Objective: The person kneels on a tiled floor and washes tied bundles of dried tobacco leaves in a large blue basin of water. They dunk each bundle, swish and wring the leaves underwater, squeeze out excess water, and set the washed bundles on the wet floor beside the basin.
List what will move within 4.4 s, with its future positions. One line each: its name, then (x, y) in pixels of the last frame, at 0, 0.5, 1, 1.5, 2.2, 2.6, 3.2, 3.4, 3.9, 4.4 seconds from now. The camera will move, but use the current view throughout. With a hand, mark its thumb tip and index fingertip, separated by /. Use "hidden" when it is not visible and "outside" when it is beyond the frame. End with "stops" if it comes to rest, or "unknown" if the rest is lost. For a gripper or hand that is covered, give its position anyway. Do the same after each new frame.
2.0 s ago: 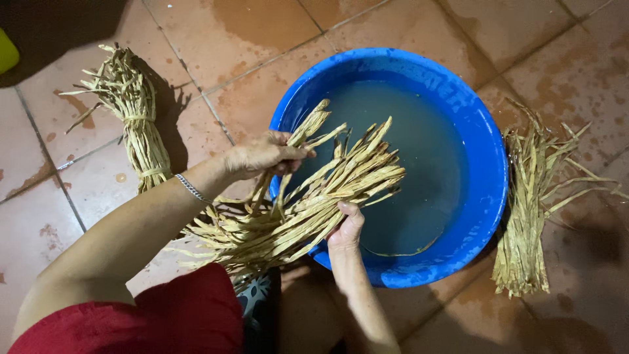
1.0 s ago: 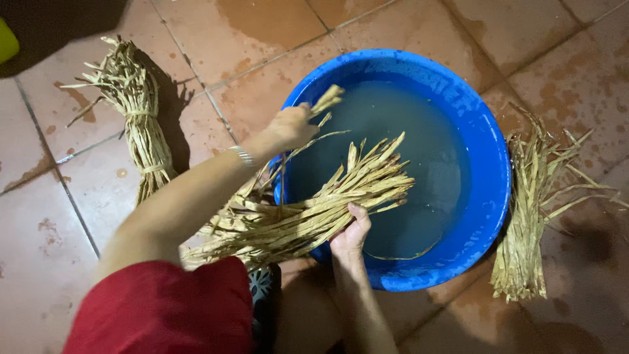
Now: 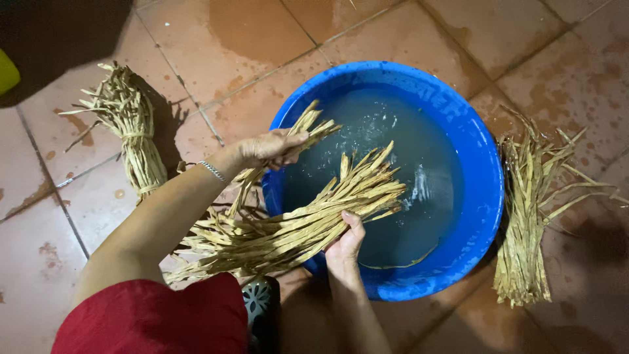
left hand: (310, 140)/(311, 149) (328, 195)/(323, 178) (319, 194)/(318, 191) (291, 195)/(293, 193) (297, 201)/(293, 201) (298, 196)/(293, 198) (302, 213)/(298, 206) (302, 202)/(299, 201) (341, 171)/(339, 161) (332, 165)/(330, 169)

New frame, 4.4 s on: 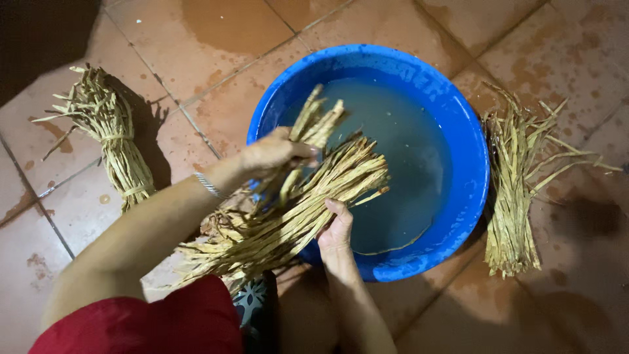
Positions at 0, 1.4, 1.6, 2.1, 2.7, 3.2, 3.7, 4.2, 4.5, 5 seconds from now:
loose bundle of dried leaves: (295, 214) (296, 209) (297, 209) (289, 209) (263, 183) (253, 81) (280, 132) (331, 129) (319, 129) (318, 130)
left hand: (317, 153)/(315, 156) (319, 176)/(321, 170) (322, 179)/(326, 173) (324, 199)/(331, 156) (299, 170)/(295, 159) (353, 98)/(357, 89) (348, 184)/(349, 181) (353, 201)/(358, 183) (362, 171)/(354, 164) (349, 167)/(345, 165)
right hand: (329, 204)/(325, 185) (331, 202)/(327, 181) (327, 199)/(323, 180) (307, 201)/(316, 175) (296, 192)/(310, 163) (419, 164)/(415, 162) (354, 210)/(362, 157) (358, 182)/(369, 178) (348, 193)/(358, 181) (371, 172)/(369, 174)

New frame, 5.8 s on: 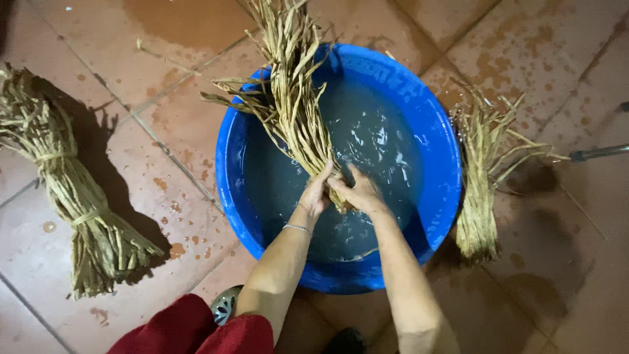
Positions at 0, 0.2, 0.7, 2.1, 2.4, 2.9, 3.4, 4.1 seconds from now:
loose bundle of dried leaves: (298, 118) (312, 114) (310, 165) (326, 183) (330, 191) (345, 197) (343, 201) (348, 195)
left hand: (330, 156)/(341, 157) (328, 156)/(348, 157) (311, 147)/(302, 139) (281, 145)/(312, 145) (293, 146)/(317, 143) (286, 136)/(291, 136) (260, 143)/(285, 133) (277, 136)/(303, 137)
right hand: (331, 181)/(349, 166) (328, 192)/(345, 160) (374, 214)/(367, 203) (295, 152)/(308, 141) (303, 154)/(311, 148) (298, 170)/(302, 167) (264, 163)/(280, 147) (283, 162)/(289, 146)

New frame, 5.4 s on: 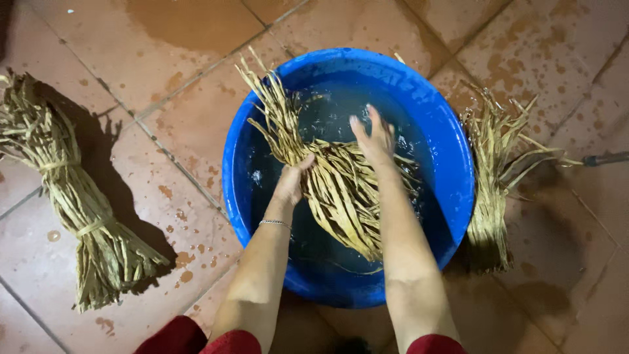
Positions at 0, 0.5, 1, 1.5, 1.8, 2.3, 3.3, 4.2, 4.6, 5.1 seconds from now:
loose bundle of dried leaves: (329, 182) (312, 176) (342, 140) (312, 135) (315, 137) (317, 132) (287, 122) (328, 145) (317, 167) (334, 201)
left hand: (316, 152)/(319, 153) (290, 137)/(305, 136) (350, 184)/(334, 154) (322, 157)/(322, 152) (330, 161)/(329, 155) (344, 168)/(345, 163) (336, 161)/(332, 153) (358, 223)/(346, 205) (349, 180)/(338, 170) (330, 158)/(327, 151)
right hand: (345, 118)/(361, 104) (314, 206)/(331, 165) (337, 153)/(342, 138) (306, 203)/(335, 167) (325, 204)/(337, 180) (341, 197)/(349, 174) (362, 177)/(336, 169) (350, 191)/(357, 178) (343, 205)/(343, 198) (365, 241)/(361, 236)

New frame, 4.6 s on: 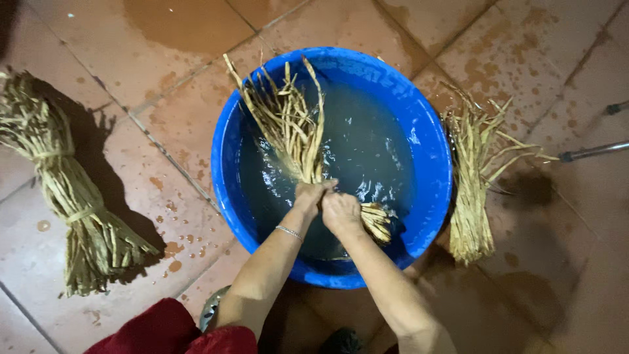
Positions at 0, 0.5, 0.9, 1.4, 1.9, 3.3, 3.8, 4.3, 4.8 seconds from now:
loose bundle of dried leaves: (307, 167) (323, 199) (328, 206) (326, 213) (338, 211) (552, 188) (464, 191) (463, 187) (451, 190)
single dried leaf strand: (344, 264) (344, 264) (344, 264) (344, 264) (344, 264) (344, 264) (344, 264) (344, 264) (341, 233)
left hand: (338, 178)/(327, 170) (319, 157)/(315, 151) (308, 146)/(311, 149) (294, 154)/(298, 153) (286, 157)/(300, 157) (347, 189)/(345, 184) (302, 219)/(305, 217) (298, 251)/(305, 233) (316, 224)/(318, 222)
right hand: (333, 205)/(333, 198) (353, 237)/(349, 231) (370, 238)/(363, 232) (365, 242)/(358, 235) (377, 226)/(374, 215) (526, 211)/(539, 204) (443, 242)/(474, 222) (427, 239)/(468, 206) (339, 227)/(335, 211)

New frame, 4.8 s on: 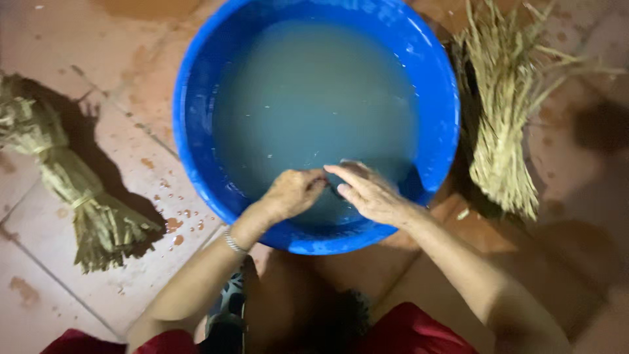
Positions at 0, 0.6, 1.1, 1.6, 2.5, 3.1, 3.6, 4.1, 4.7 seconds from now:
tied bundle of dried leaves: (65, 172) (65, 172) (65, 172) (65, 172) (78, 161) (58, 78) (124, 73) (90, 98) outside
single dried leaf strand: (350, 192) (336, 157) (326, 155) (342, 158) (277, 174) (277, 174) hidden hidden (324, 155)
left hand: (321, 185)/(325, 182) (303, 168)/(302, 167) (300, 162)/(294, 151) (332, 168)/(339, 164) (149, 188)/(122, 179) (158, 153)/(142, 118) (206, 179)/(201, 130) (162, 150)/(161, 113) (64, 134)/outside
right hand: (342, 186)/(336, 168) (382, 144)/(381, 141) (371, 155)/(370, 154) (383, 143)/(386, 139) (399, 149)/(392, 131) (278, 169)/(282, 143) (218, 197)/(226, 158) (216, 203)/(233, 179) (368, 138)/(366, 127)

